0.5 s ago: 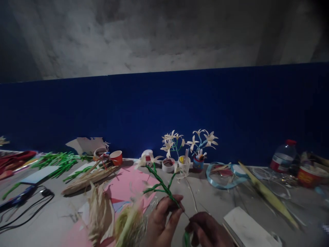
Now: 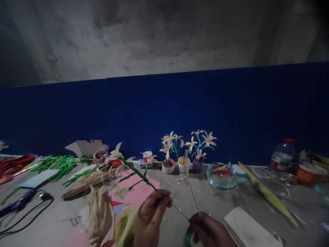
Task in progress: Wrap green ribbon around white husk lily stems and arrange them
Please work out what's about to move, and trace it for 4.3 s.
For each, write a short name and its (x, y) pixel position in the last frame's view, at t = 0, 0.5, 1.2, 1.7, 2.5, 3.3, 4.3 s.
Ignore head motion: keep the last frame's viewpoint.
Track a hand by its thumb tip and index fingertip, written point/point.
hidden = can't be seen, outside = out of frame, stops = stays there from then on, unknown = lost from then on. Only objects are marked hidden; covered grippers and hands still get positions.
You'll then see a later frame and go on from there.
white husk lily branch with green stem: (140, 175) (142, 168) (217, 147) (272, 136) (230, 131) (230, 136) (241, 146)
left hand: (167, 197)/(167, 197) (170, 187)/(172, 186) (198, 187)/(199, 178) (192, 202)/(194, 209) (180, 167)/(175, 161) (183, 164)/(180, 160) (183, 164)/(181, 160)

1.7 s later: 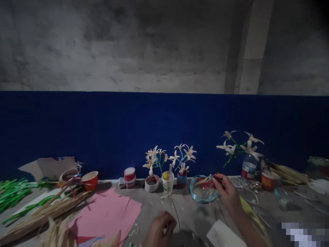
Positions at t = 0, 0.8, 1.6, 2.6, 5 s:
white husk lily branch with green stem: (236, 149) (208, 145) (208, 149) (217, 158) (200, 174)
left hand: (174, 222)/(176, 229) (164, 183)/(159, 177) (167, 179)/(165, 175) stops
right hand: (212, 178)/(212, 177) (188, 160)/(187, 159) (185, 161)/(184, 161) (188, 164)/(187, 163) (174, 175)/(175, 172)

